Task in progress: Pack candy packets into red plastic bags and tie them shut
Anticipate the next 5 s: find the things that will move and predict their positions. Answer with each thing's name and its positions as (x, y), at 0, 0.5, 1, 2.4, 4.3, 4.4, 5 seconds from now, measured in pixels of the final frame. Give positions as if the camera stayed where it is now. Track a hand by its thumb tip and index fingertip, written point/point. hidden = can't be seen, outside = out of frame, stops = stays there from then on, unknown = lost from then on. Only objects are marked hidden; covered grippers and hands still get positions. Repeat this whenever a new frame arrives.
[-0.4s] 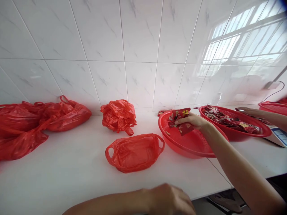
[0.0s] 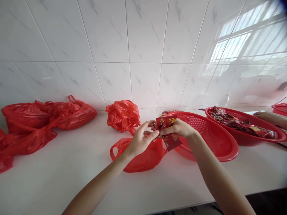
bunch of red candy packets: (167, 131) (152, 125) (149, 122) (146, 123) (136, 154) stops
left hand: (157, 131)/(155, 122) (147, 122)/(142, 119) (145, 122)/(141, 118) (139, 139)/(141, 131) (119, 146)/(119, 143) (119, 146)/(120, 142) (120, 144)/(125, 139)
right hand: (163, 134)/(158, 129) (149, 126)/(146, 121) (144, 119)/(142, 118) (142, 122)/(145, 123) (141, 143)/(147, 137) (140, 139)/(147, 136) (141, 139)/(140, 138)

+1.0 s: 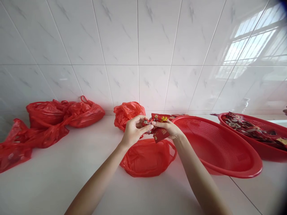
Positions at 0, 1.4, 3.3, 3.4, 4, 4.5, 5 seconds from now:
red plastic bag: (146, 158) (146, 158) (145, 158) (145, 158) (147, 159) (146, 156) (144, 139)
bunch of red candy packets: (159, 127) (156, 128) (144, 160) (144, 160) (144, 160) (144, 160) (146, 142)
left hand: (153, 126)/(149, 121) (147, 143)/(149, 135) (126, 148)/(126, 145) (126, 148)/(127, 144) (127, 146)/(132, 141) (126, 144)/(135, 136) (121, 114)/(120, 107)
right hand: (153, 123)/(151, 121) (150, 125)/(154, 127) (148, 147)/(155, 141) (147, 143)/(155, 140) (148, 143)/(148, 142) (164, 179)/(161, 170) (171, 140)/(169, 145)

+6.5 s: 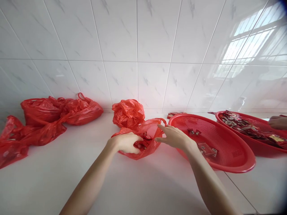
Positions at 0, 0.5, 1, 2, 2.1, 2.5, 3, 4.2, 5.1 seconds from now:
red plastic bag: (145, 134) (146, 129) (148, 135) (139, 135) (138, 136) (138, 135) (140, 126) (141, 139) (139, 141)
right hand: (156, 138)/(158, 130) (165, 116)/(166, 117) (172, 113)/(167, 105) (152, 120)/(145, 110) (148, 124)/(140, 110) (143, 138)/(137, 126) (154, 106)/(151, 112) (140, 120)/(144, 125) (145, 126)/(138, 121)

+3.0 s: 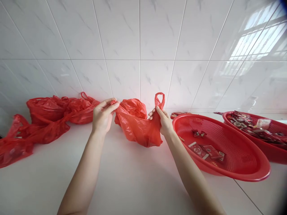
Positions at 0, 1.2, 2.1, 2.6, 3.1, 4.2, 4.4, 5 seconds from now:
red plastic bag: (142, 128) (142, 142) (141, 143) (142, 141) (143, 140) (147, 140) (148, 140) (144, 144)
left hand: (120, 105)/(116, 101) (139, 114)/(140, 116) (141, 119)/(139, 130) (141, 120)/(142, 122) (137, 116)/(143, 116) (150, 126)/(153, 120) (148, 119)/(150, 122) (142, 113)/(143, 117)
right hand: (156, 106)/(154, 113) (141, 121)/(146, 126) (147, 127)/(139, 121) (147, 125)/(142, 118) (148, 122)/(146, 122) (146, 118)/(147, 118) (144, 132)/(142, 111) (136, 135)/(139, 135)

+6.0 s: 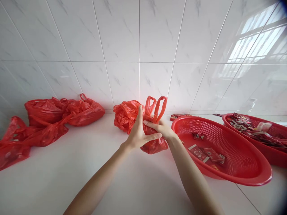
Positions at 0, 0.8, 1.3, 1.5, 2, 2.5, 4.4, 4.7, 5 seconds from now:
red plastic bag: (153, 134) (144, 135) (145, 136) (146, 144) (145, 149) (151, 157) hidden outside outside
left hand: (159, 132)/(142, 106) (140, 118)/(139, 123) (141, 119)/(140, 126) (152, 132)/(148, 130) (153, 124)/(146, 132) (156, 127)/(148, 136) unknown
right hand: (146, 121)/(141, 117) (154, 130)/(148, 129) (158, 131)/(158, 139) (159, 131)/(158, 138) (146, 144)/(151, 132) (148, 143)/(146, 141) (160, 136)/(158, 137) (158, 137)/(156, 138) (155, 140)/(154, 140)

